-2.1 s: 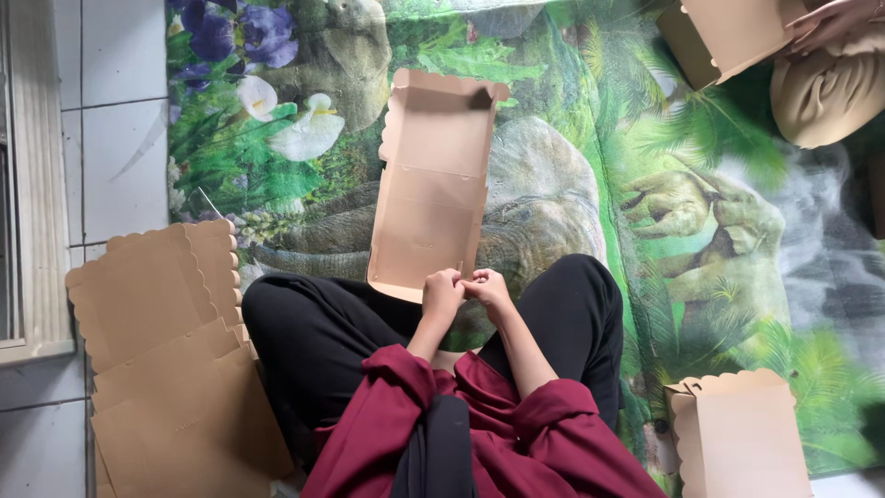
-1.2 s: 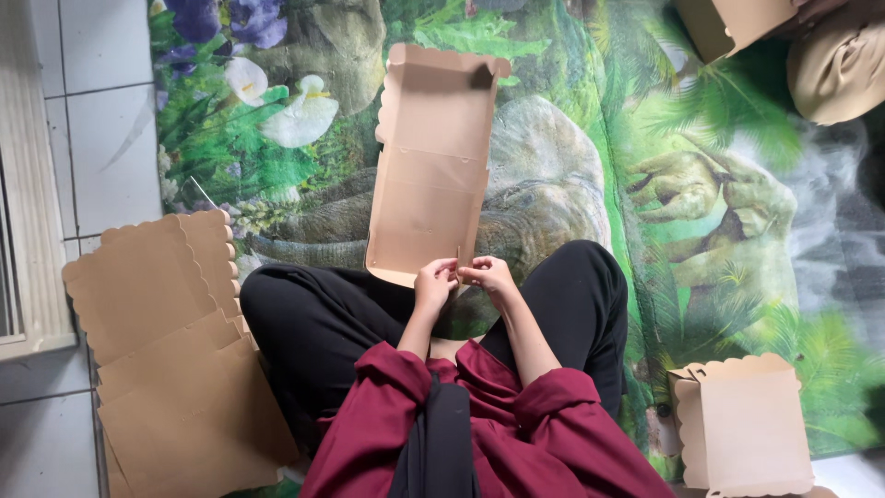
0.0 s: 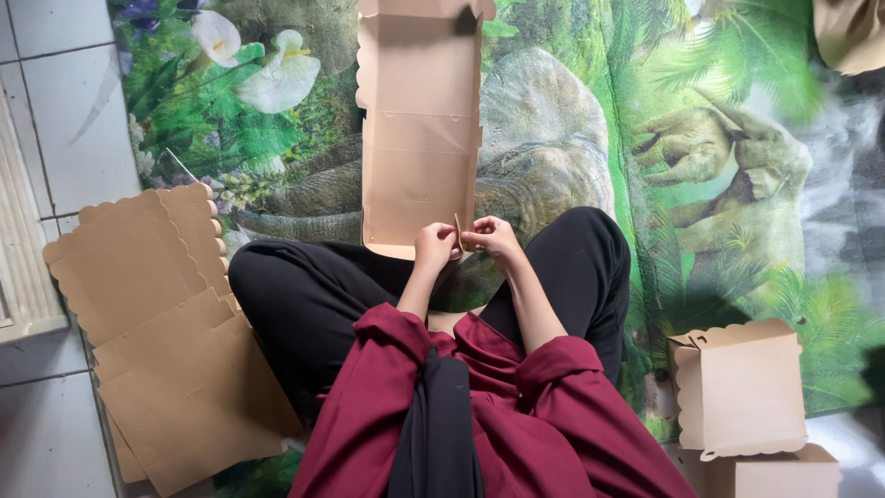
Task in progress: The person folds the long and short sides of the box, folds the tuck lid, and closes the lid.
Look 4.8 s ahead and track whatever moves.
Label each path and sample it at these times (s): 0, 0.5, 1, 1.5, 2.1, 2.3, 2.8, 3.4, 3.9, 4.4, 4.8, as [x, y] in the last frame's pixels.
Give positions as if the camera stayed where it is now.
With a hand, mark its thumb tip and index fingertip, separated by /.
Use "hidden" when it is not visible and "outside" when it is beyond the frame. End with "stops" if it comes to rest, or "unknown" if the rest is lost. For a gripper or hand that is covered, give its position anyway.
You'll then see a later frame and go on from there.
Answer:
brown cardboard box with scalloped lid: [420, 131] [417, 132] [409, 136] [400, 140] [397, 140] [397, 139] [399, 142] [404, 145] [408, 146] [426, 164] [428, 160]
left hand: [452, 231]/[452, 227] [458, 232]/[456, 228] [471, 229]/[469, 226] [477, 224]/[476, 222] [467, 226]/[464, 223] [468, 227]/[465, 224] [410, 218]/[408, 213] [396, 240]/[366, 223] [380, 241]/[383, 245] [396, 267]/[396, 264] [394, 270]/[392, 224]
right hand: [459, 236]/[471, 227] [462, 230]/[473, 224] [471, 227]/[481, 229] [480, 221]/[488, 223] [482, 237]/[492, 230] [473, 227]/[483, 224] [477, 227]/[483, 224] [470, 233]/[482, 249] [459, 235]/[481, 255] [407, 166]/[427, 172] [367, 173]/[390, 165]

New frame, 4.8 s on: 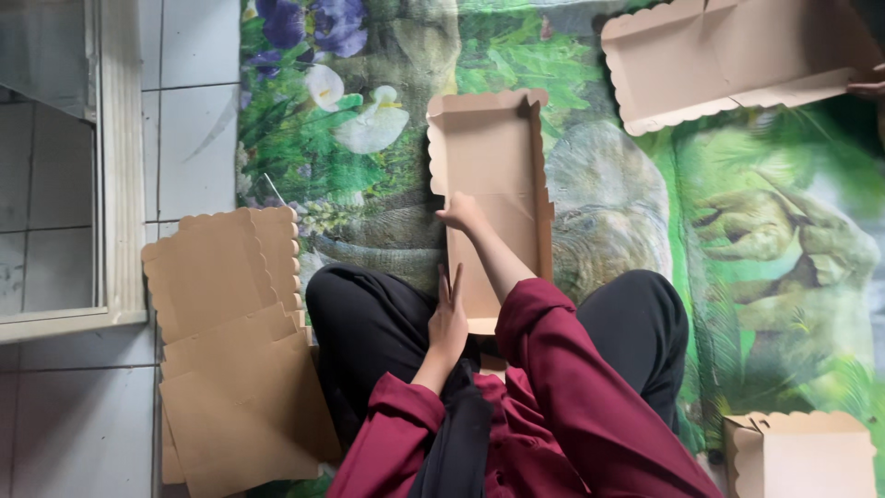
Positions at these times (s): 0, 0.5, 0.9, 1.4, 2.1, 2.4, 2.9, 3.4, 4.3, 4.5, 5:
brown cardboard box with scalloped lid: [495, 209] [503, 208] [504, 230] [507, 228] [505, 213] [502, 213] [500, 212] stops
left hand: [452, 308]/[459, 264] [447, 295]/[440, 259] [455, 287]/[448, 262] [443, 240]/[440, 238] [449, 245]/[440, 236] [450, 248]/[439, 238] [436, 200]/[437, 202] [440, 206]/[443, 204] stops
right hand: [434, 214]/[454, 209] [458, 225]/[458, 220] [456, 248]/[457, 244] [456, 243]/[460, 241] [468, 227]/[468, 221] [472, 218]/[470, 205] [448, 222]/[456, 209] [437, 224]/[447, 210] [466, 228]/[443, 207] [468, 236]/[443, 209] [461, 231]/[442, 210]

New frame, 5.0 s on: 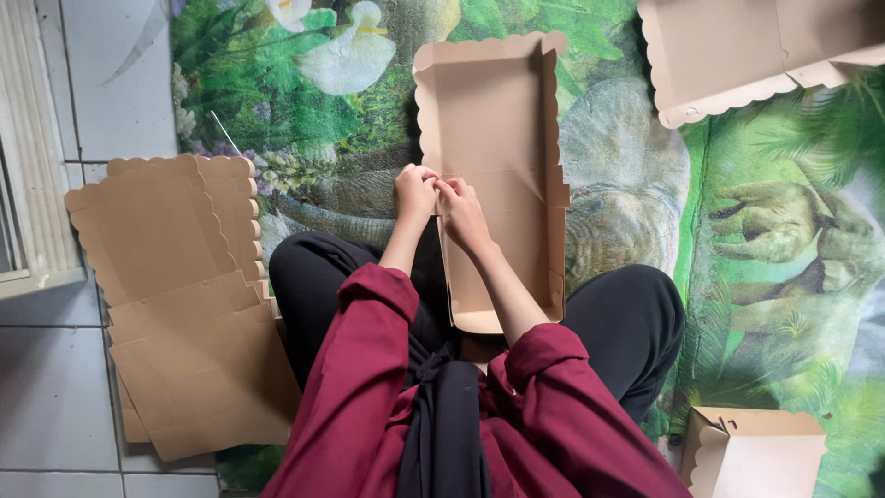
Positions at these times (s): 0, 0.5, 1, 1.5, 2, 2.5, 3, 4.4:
left hand: [433, 179]/[437, 179] [434, 181]/[431, 181] [435, 181]/[435, 180] [426, 175]/[425, 174] [430, 177]/[429, 176] [431, 176]/[429, 170] [434, 172]/[430, 164] [542, 161]/[546, 154]
right hand: [455, 210]/[434, 184] [453, 214]/[435, 190] [455, 214]/[435, 188] [465, 217]/[431, 185] [463, 217]/[431, 191] [572, 165]/[574, 153] [571, 175]/[575, 167] [554, 181]/[560, 165]

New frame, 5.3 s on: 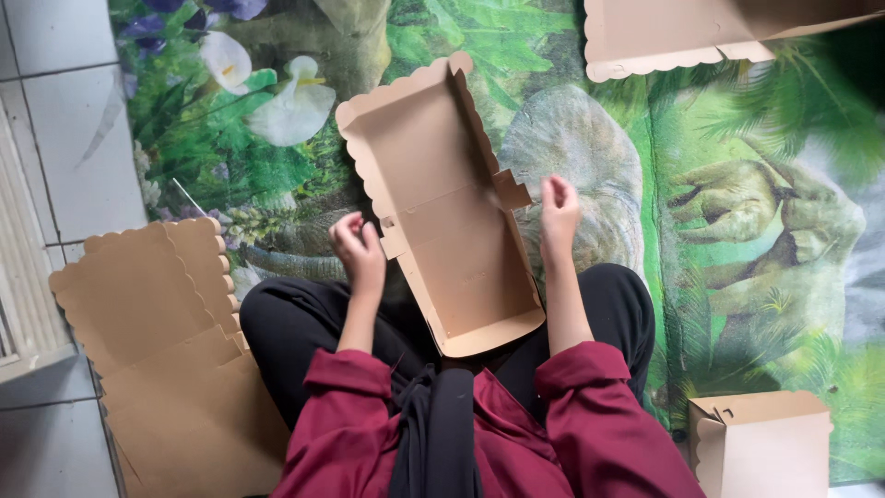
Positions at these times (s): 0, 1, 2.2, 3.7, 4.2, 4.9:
brown cardboard box with scalloped lid: [442, 214] [456, 208] [472, 241] [473, 246] [459, 239] [470, 220]
left hand: [366, 225]/[357, 216] [404, 264]/[403, 260] [408, 259]/[406, 259] [417, 264]/[413, 265] [409, 268]/[393, 272] [403, 232]/[393, 237]
right hand: [543, 182]/[553, 175] [421, 217]/[412, 209] [407, 266]/[409, 258] [409, 273]/[414, 267] [401, 260]/[402, 259] [409, 236]/[413, 238]

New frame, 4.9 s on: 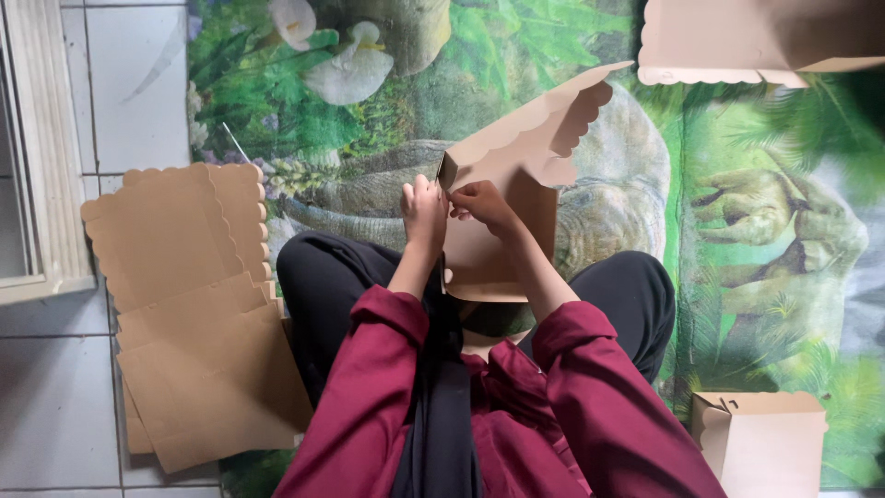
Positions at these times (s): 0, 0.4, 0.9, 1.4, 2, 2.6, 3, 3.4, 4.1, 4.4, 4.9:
brown cardboard box with scalloped lid: [509, 191] [508, 183] [501, 201] [512, 202] [496, 202] [499, 198] [480, 194] [476, 187] [490, 195] stops
left hand: [444, 194]/[435, 197] [446, 188]/[437, 191] [442, 186]/[428, 179] [454, 183]/[446, 186] [444, 185]/[434, 188] [443, 188]/[432, 183] [432, 185]/[429, 194] [433, 185]/[422, 194] [434, 211]/[415, 198] [428, 230]/[421, 209] [427, 241]/[425, 224]
right hand: [449, 199]/[451, 203] [455, 182]/[455, 185] [453, 188]/[449, 192] [458, 186]/[457, 191] [444, 182]/[446, 183] [464, 188]/[462, 186] [583, 248]/[579, 234] [531, 246]/[530, 236] [541, 222]/[553, 208] [573, 220]/[562, 210] [570, 195]/[586, 180]

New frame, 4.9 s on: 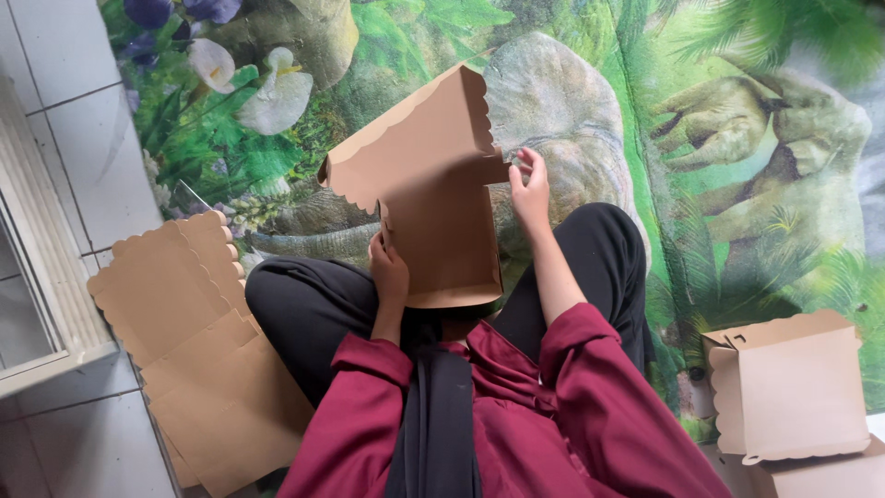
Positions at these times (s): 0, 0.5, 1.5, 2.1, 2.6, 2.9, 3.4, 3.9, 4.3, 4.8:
brown cardboard box with scalloped lid: [429, 191] [425, 195] [422, 186] [428, 208] [426, 207] stops
left hand: [387, 247]/[382, 230] [383, 247]/[379, 232] [505, 253]/[513, 212] [466, 209]/[462, 199] [474, 198]/[473, 198] [474, 197]/[472, 198] [475, 205]/[471, 210] [476, 204]/[473, 211] [475, 206]/[471, 197] [472, 204]/[471, 198]
right hand: [512, 167]/[524, 147] [493, 174]/[491, 164] [486, 177]/[486, 174] [478, 210]/[484, 212] [490, 200]/[510, 192] [491, 194]/[505, 188] [474, 200]/[488, 191] stops

